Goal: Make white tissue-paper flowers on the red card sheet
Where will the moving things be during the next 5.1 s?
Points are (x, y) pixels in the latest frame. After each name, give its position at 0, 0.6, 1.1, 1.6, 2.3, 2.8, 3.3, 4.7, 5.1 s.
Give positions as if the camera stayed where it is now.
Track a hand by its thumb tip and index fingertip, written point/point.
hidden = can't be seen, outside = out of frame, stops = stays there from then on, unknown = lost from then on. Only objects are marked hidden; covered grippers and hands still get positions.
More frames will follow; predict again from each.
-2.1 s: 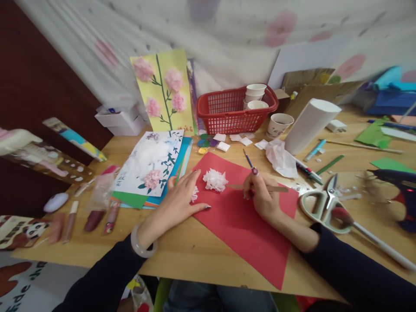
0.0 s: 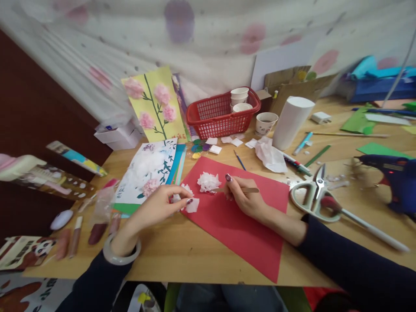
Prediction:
flat wooden stick: (237, 191) (235, 194) (232, 194) (223, 194) (241, 181) (240, 182) (236, 186) (232, 202) (227, 205)
small white tissue square: (192, 205) (208, 194) hidden hidden hidden hidden hidden hidden hidden
small white tissue square: hidden hidden hidden hidden hidden (128, 174) (167, 187) hidden hidden
left hand: (188, 198)/(192, 201) (206, 186)/(208, 189) (206, 202)/(198, 171) (207, 201)/(199, 172) (139, 176)/(146, 175) (131, 180)/(130, 168) (164, 190)/(163, 175) (203, 207)/(194, 174) (205, 207)/(196, 174)
right hand: (228, 177)/(229, 196) (226, 182)/(228, 199) (217, 184)/(222, 197) (209, 183)/(215, 195) (235, 164)/(233, 183) (233, 163)/(233, 185) (231, 169)/(229, 189) (219, 191)/(208, 182) (217, 193)/(203, 186)

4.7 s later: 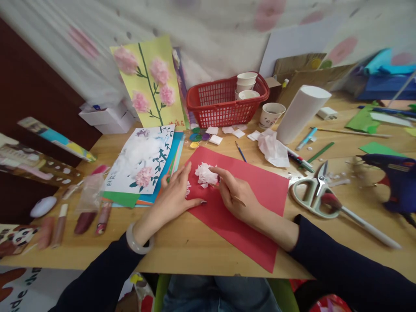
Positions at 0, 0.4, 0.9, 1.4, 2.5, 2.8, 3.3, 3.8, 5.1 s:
red card sheet: (237, 206) (234, 203) (236, 205) (236, 191) (235, 187) stops
flat wooden stick: (233, 196) (228, 199) (240, 177) (251, 176) (240, 176) (236, 184) (238, 181) (234, 189) (252, 172)
small white tissue square: hidden hidden hidden hidden (135, 175) (192, 195) (210, 183) hidden hidden
left hand: (201, 199)/(192, 165) (203, 199)/(195, 164) (204, 200)/(193, 164) (220, 201)/(199, 166) (134, 175)/(128, 172) (190, 190)/(187, 183) (204, 181)/(207, 174) (205, 186)/(201, 162) (185, 174)/(186, 158)
right hand: (219, 184)/(208, 174) (217, 186)/(203, 177) (233, 164)/(226, 160) (241, 162)/(233, 159) (234, 165)/(228, 164) (229, 172)/(221, 171) (233, 169)/(226, 167) (223, 178)/(216, 174) (245, 164)/(241, 159)

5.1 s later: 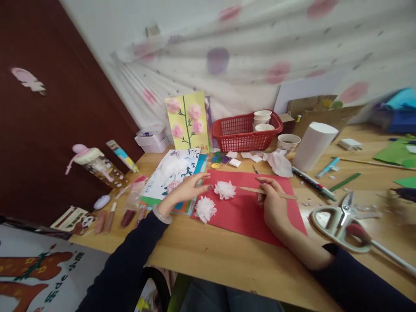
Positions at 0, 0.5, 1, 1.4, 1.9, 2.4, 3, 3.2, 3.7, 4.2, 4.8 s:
red card sheet: (252, 204) (252, 204) (252, 204) (252, 204) (252, 204) (252, 204) (252, 204) (249, 204) (248, 204) (247, 204) (254, 219)
flat wooden stick: (268, 192) (267, 193) (266, 193) (266, 193) (261, 201) (263, 195) (258, 196) (256, 196) (252, 193) (261, 189) (262, 201)
white tissue-paper flower: (205, 209) (205, 209) (205, 209) (205, 209) (205, 209) (205, 209) (205, 209) (205, 209) (205, 209) (205, 209) (210, 196)
small white tissue square: hidden hidden hidden (180, 165) (216, 200) (236, 195) hidden hidden hidden hidden hidden
left hand: (208, 188)/(209, 175) (180, 167)/(179, 157) (182, 166)/(180, 153) (178, 162)/(176, 157) (215, 194)/(213, 195) (234, 190)/(235, 192) (228, 194)/(227, 183) (221, 213)/(215, 183) (221, 216)/(216, 185) (221, 217)/(214, 185) (216, 206)/(221, 177)
right hand: (260, 184)/(257, 180) (259, 184)/(258, 181) (258, 184)/(257, 182) (259, 185)/(256, 181) (254, 190)/(248, 188) (260, 187)/(254, 185) (254, 188)/(247, 186) (252, 188)/(246, 187) (246, 190)/(238, 191) (256, 183)/(250, 183) (253, 195)/(251, 193)

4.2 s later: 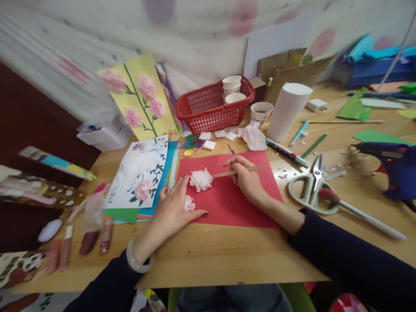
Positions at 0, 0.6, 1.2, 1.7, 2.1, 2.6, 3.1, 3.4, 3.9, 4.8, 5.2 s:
red card sheet: (226, 191) (235, 207) (229, 222) (229, 222) (229, 222) (231, 221) (233, 221) (234, 221) (227, 215) stops
flat wooden stick: (239, 172) (240, 186) (241, 193) (244, 196) (234, 197) (228, 207) (230, 195) (239, 181) (238, 184) (227, 196) (230, 186)
white tissue-paper flower: (188, 204) (182, 193) (165, 193) stops
small white tissue square: hidden hidden (151, 160) (205, 200) (208, 194) hidden hidden hidden hidden hidden hidden
left hand: (202, 210)/(190, 177) (195, 199)/(195, 165) (151, 159)/(150, 162) (206, 195)/(206, 198) (205, 189)/(206, 186) (204, 208)/(193, 171) (204, 207)/(195, 173) (201, 202)/(195, 172) (153, 160)/(153, 150) (154, 162)/(147, 152) (153, 162)/(150, 157)
right hand: (232, 166)/(226, 167) (231, 181)/(228, 179) (231, 184)/(228, 184) (237, 177)/(231, 200) (219, 185)/(222, 200) (213, 195)/(221, 205) (212, 183)/(217, 196) (225, 167)/(224, 181) (226, 170)/(225, 187) (213, 186)/(222, 197) (217, 172)/(217, 188)

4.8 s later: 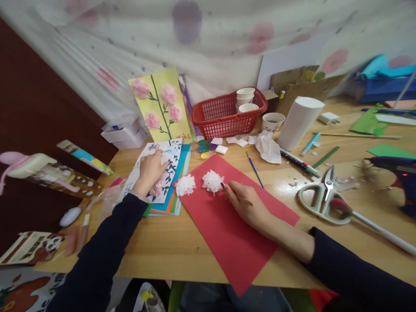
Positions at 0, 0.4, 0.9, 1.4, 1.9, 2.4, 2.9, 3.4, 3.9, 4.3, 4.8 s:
flat wooden stick: (238, 198) (241, 188) (237, 194) (241, 189) (240, 189) (241, 189) (238, 189) (246, 194) (238, 202) (231, 208) (230, 186)
small white tissue square: hidden hidden hidden hidden hidden (165, 166) (190, 199) (212, 193) hidden hidden hidden
left hand: (168, 162)/(162, 152) (167, 162)/(165, 157) (163, 155)/(164, 158) (169, 164)/(167, 155) (163, 157)/(165, 159) (166, 164)/(165, 166) (189, 194)/(187, 194) (209, 188)/(210, 190) (213, 203)/(205, 169) stops
right hand: (225, 187)/(232, 199) (230, 174)/(228, 190) (227, 181)/(225, 195) (230, 174)/(225, 187) (231, 175)/(226, 188) (231, 175)/(225, 189) (232, 175)/(226, 188) (233, 178)/(229, 194) (222, 190)/(228, 201) (217, 192)/(225, 203) (217, 174)/(220, 188)

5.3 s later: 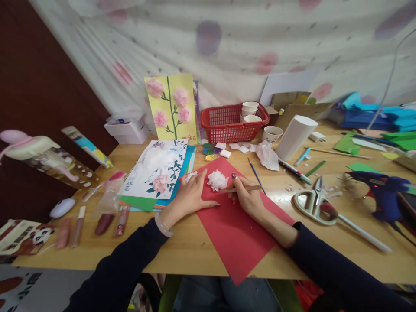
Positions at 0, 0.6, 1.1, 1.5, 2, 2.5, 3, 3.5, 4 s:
red card sheet: (237, 216) (241, 215) (241, 215) (241, 215) (241, 215) (241, 215) (238, 212) (235, 210) (244, 207)
flat wooden stick: (240, 189) (239, 184) (239, 184) (239, 185) (240, 184) (240, 192) (235, 194) (225, 171) (248, 177)
small white tissue square: hidden hidden hidden (169, 162) (215, 192) (221, 184) hidden hidden hidden
left hand: (218, 204)/(208, 170) (200, 182)/(199, 172) (168, 162)/(167, 159) (169, 157)/(169, 158) (213, 186)/(218, 187) (214, 185)/(218, 182) (217, 200)/(215, 170) (219, 200)/(210, 166) (228, 197)/(211, 166)
right hand: (233, 174)/(230, 190) (232, 170)/(228, 185) (233, 170)/(228, 185) (233, 170)/(227, 184) (239, 168)/(232, 184) (228, 180)/(228, 191) (222, 184)/(230, 192) (215, 168)/(221, 180) (238, 161)/(236, 179)

